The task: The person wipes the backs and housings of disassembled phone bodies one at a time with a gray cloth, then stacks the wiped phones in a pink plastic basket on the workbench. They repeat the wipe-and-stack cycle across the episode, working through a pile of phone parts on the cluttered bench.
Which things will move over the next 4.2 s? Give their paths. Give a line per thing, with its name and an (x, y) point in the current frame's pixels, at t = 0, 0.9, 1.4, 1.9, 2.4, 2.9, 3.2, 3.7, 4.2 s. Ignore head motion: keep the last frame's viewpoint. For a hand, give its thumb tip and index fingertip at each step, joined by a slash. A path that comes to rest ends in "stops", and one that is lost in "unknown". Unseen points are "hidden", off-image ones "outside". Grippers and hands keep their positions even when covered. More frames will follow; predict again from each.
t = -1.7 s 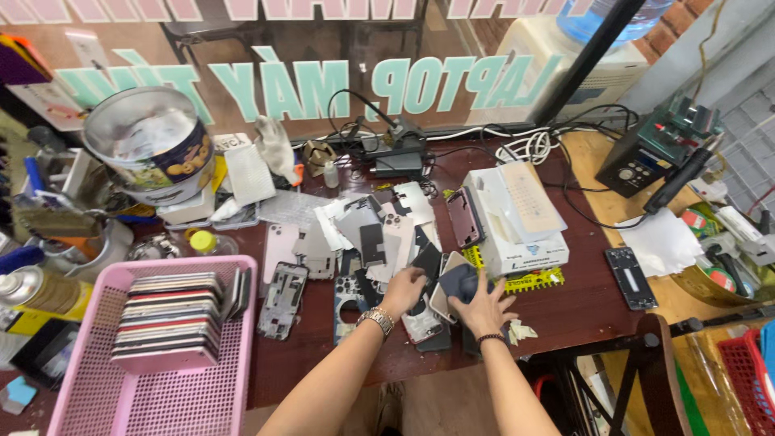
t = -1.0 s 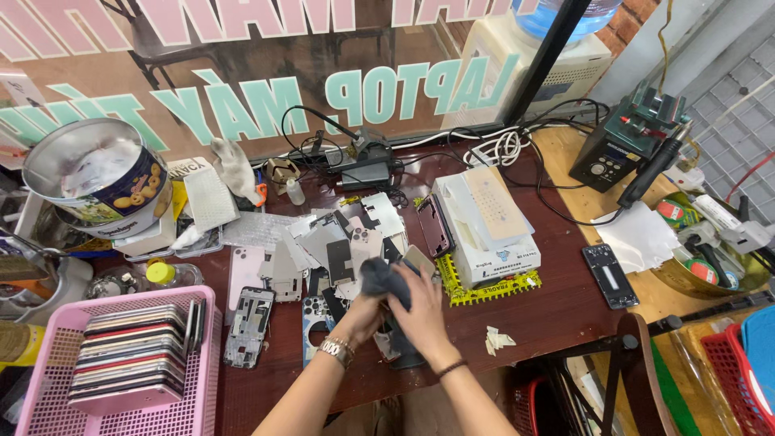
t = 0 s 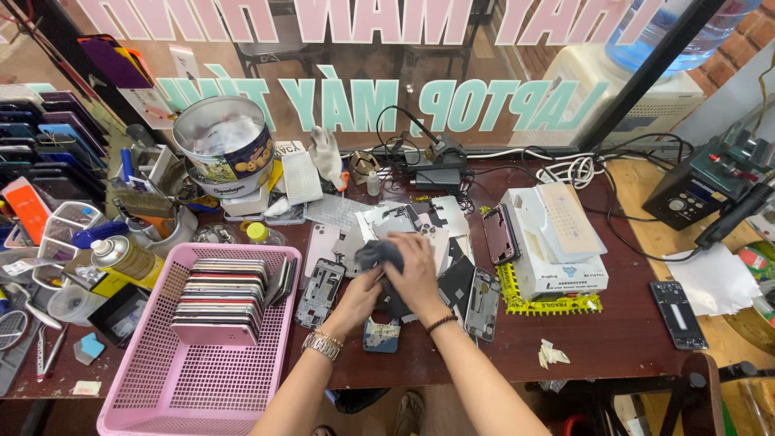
gray cloth: (380, 258) (420, 270) (412, 238) (384, 258) (391, 294) (369, 275) (388, 289) (522, 316) (522, 316)
gold iPhone body: (389, 274) (377, 264) (393, 276) (352, 237) (369, 259) (353, 258) (363, 264) (399, 271) (312, 233)
left hand: (382, 286)/(391, 270) (364, 277)/(372, 264) (391, 258)/(393, 248) (348, 236)/(347, 225) (363, 239)/(377, 241) (335, 240)/(380, 245) (341, 236)/(368, 245) (382, 238)/(374, 244) (171, 312)/(237, 260)
right hand: (397, 256)/(399, 234) (421, 247)/(424, 237) (418, 251)/(408, 221) (408, 282)/(391, 250) (383, 264)/(389, 246) (389, 295)/(364, 273) (418, 307)/(394, 280) (447, 283)/(445, 271) (346, 259)/(343, 252)

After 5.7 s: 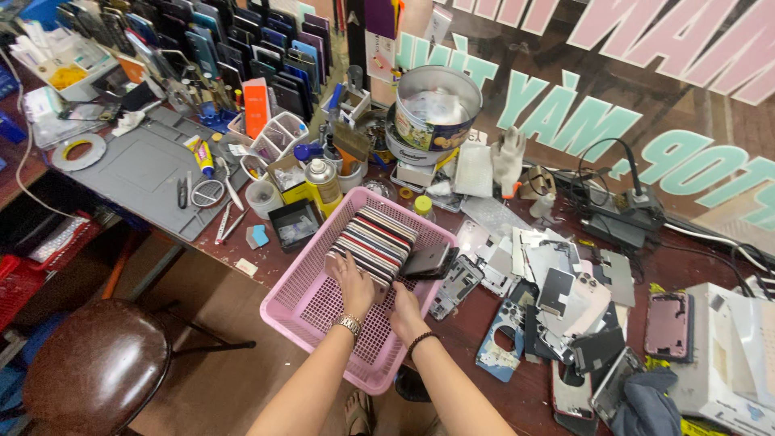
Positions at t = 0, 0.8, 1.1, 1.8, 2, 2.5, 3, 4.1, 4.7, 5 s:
gray cloth: (648, 406) (648, 406) (648, 406) (648, 406) (648, 406) (648, 406) (648, 406) (665, 406) (673, 364) (681, 351)
silver-gray iPhone housing: (615, 385) (614, 384) (614, 384) (619, 377) (607, 396) (604, 393) (619, 383) (608, 354) (602, 348) (601, 359)
thin silver metal plate: hidden hidden hidden hidden (647, 376) (633, 303) (639, 294) stops
left hand: (364, 266)/(343, 243) (520, 286)/(526, 273) (565, 335)/(561, 327) (607, 399)/(600, 389) (593, 360)/(583, 346) (563, 315)/(560, 313) (577, 336)/(576, 336) (591, 341)/(600, 345) (593, 351)/(602, 343) (587, 357)/(594, 346)
right hand: (391, 277)/(381, 278) (590, 337)/(609, 332) (596, 387)/(604, 390) (594, 372)/(601, 383) (620, 378)/(627, 382) (617, 306)/(617, 306) (587, 377)/(606, 386) (653, 418)/(687, 396) (664, 348)/(687, 344) (676, 335)/(693, 338)

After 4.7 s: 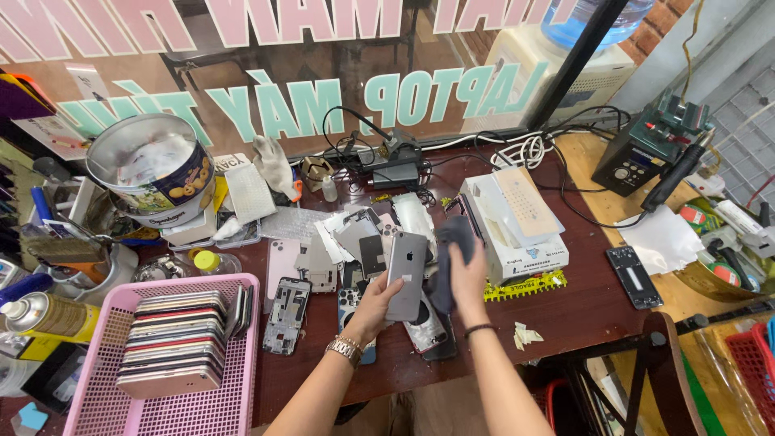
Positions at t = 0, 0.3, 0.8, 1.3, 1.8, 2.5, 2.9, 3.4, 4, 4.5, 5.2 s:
gray cloth: (451, 254) (449, 242) (407, 253) (373, 272) (444, 285) (427, 269) (406, 269) (439, 263) (479, 301) stops
silver-gray iPhone housing: (406, 276) (406, 287) (374, 263) (356, 239) (369, 252) (387, 276) (381, 250) (402, 250) (375, 256) (216, 305) (174, 368)
left hand: (404, 282)/(412, 269) (400, 291)/(406, 276) (370, 260)/(377, 254) (355, 249)/(361, 243) (373, 251)/(375, 248) (373, 244)/(397, 252) (365, 236)/(380, 242) (389, 248)/(389, 242) (361, 258)/(361, 253) (199, 317)/(197, 308) (169, 356)/(154, 364)
right hand: (439, 247)/(453, 232) (440, 233)/(455, 226) (406, 276)/(418, 256) (395, 300)/(395, 273) (437, 272)/(435, 266) (428, 278)/(429, 247) (418, 284)/(411, 255) (433, 260)/(443, 236) (428, 272)/(429, 265) (264, 305)/(261, 293) (216, 362)/(199, 354)

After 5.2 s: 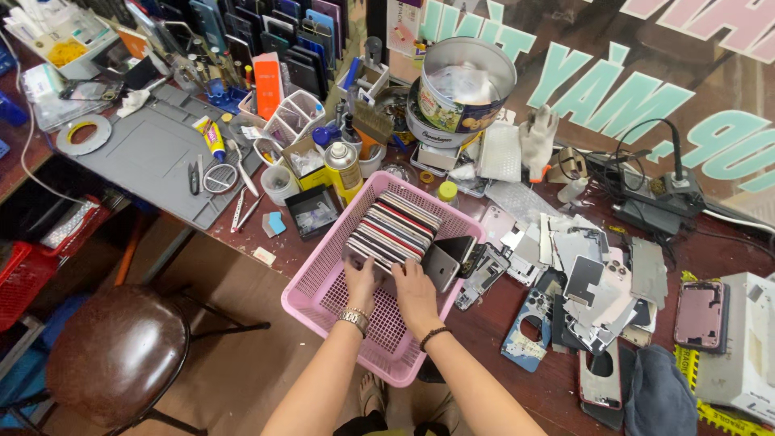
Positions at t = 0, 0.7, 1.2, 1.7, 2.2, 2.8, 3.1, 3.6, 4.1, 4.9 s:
gray cloth: (660, 394) (660, 394) (660, 394) (660, 394) (660, 394) (660, 394) (660, 394) (639, 403) (633, 310) (718, 296)
black iPhone body: (616, 432) (616, 432) (616, 432) (616, 432) (616, 432) (612, 376) (643, 382) (683, 357) (637, 308) (647, 340)
white housing with round cutout: (599, 374) (599, 374) (585, 377) (575, 373) stops
left hand: (370, 252)/(350, 247) (561, 311)/(566, 304) (569, 368)/(575, 362) (549, 363)/(543, 356) (554, 362)/(544, 357) (549, 356)/(540, 349) (572, 346)/(560, 336) (620, 310)/(634, 318) (606, 290)/(629, 300) (610, 319)/(620, 313)
right hand: (402, 283)/(395, 268) (586, 342)/(623, 334) (586, 379)/(607, 376) (578, 384)/(627, 379) (574, 387)/(628, 372) (573, 376)/(614, 366) (615, 369)/(617, 362) (645, 414)/(668, 378) (636, 316)/(663, 299) (733, 288)/(745, 294)

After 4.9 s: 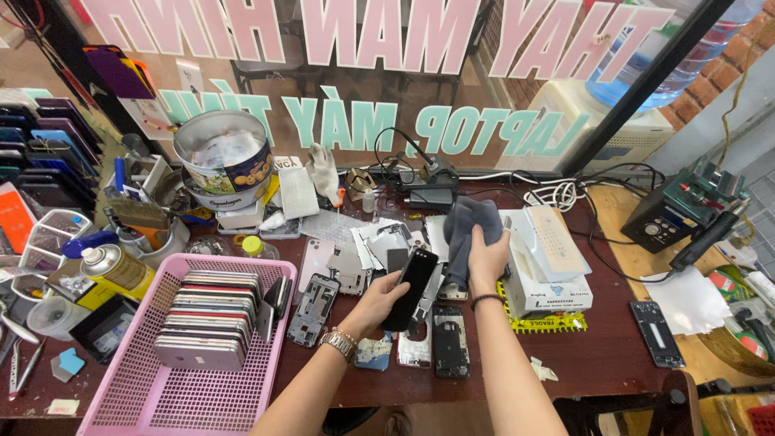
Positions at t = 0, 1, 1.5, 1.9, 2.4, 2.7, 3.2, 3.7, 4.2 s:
gray cloth: (467, 233) (395, 231) (414, 247) (436, 249) (396, 258) (392, 266) (416, 252) (436, 246) (480, 312)
black iPhone body: (409, 288) (375, 227) (387, 242) (404, 247) (373, 234) (354, 240) (384, 233) (400, 255) (348, 265)
left hand: (409, 284)/(417, 277) (379, 239)/(385, 231) (383, 236)/(389, 227) (395, 238)/(402, 228) (381, 233)/(375, 232) (359, 233)/(376, 241) (374, 218)/(375, 218) (385, 248)/(391, 241) (331, 260)/(336, 249)
right hand: (464, 223)/(476, 223) (396, 238)/(415, 225) (410, 253)/(426, 240) (427, 250)/(443, 240) (395, 252)/(398, 239) (389, 271)/(391, 251) (405, 256)/(418, 234) (440, 260)/(452, 244) (383, 274)/(377, 266)

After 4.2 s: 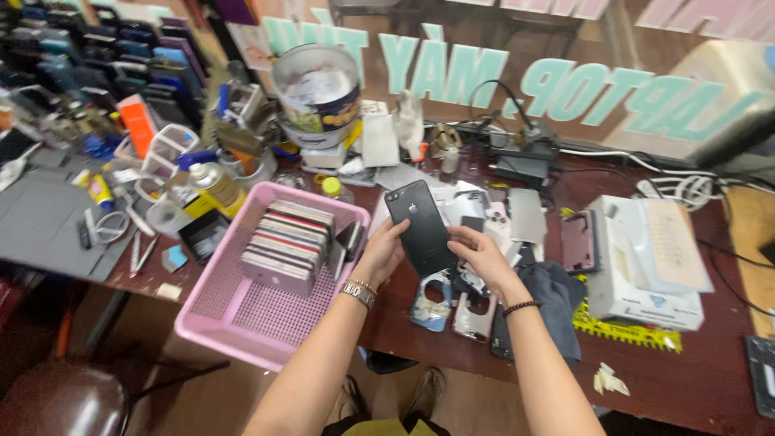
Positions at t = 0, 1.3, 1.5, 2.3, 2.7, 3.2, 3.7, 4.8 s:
gray cloth: (555, 305) (555, 305) (555, 305) (575, 303) (608, 319) (608, 319) (608, 319) (580, 323)
black iPhone body: (421, 228) (272, 276) (271, 284) stops
gold iPhone Plus body: hidden hidden hidden (524, 278) (526, 280) (520, 279) (539, 273) (516, 248)
left hand: (404, 218)/(411, 207) (279, 258)/(261, 258) (308, 237)/(292, 225) (505, 288)/(507, 284) (501, 286)/(504, 281) (496, 282)/(506, 273) (497, 286)/(501, 267) (509, 248)/(514, 244)
right hand: (455, 243)/(449, 233) (297, 270)/(289, 254) (327, 237)/(327, 229) (552, 331)/(572, 305) (524, 296)/(522, 286) (522, 299)/(521, 287) (544, 300)/(541, 289) (551, 300)/(562, 295)

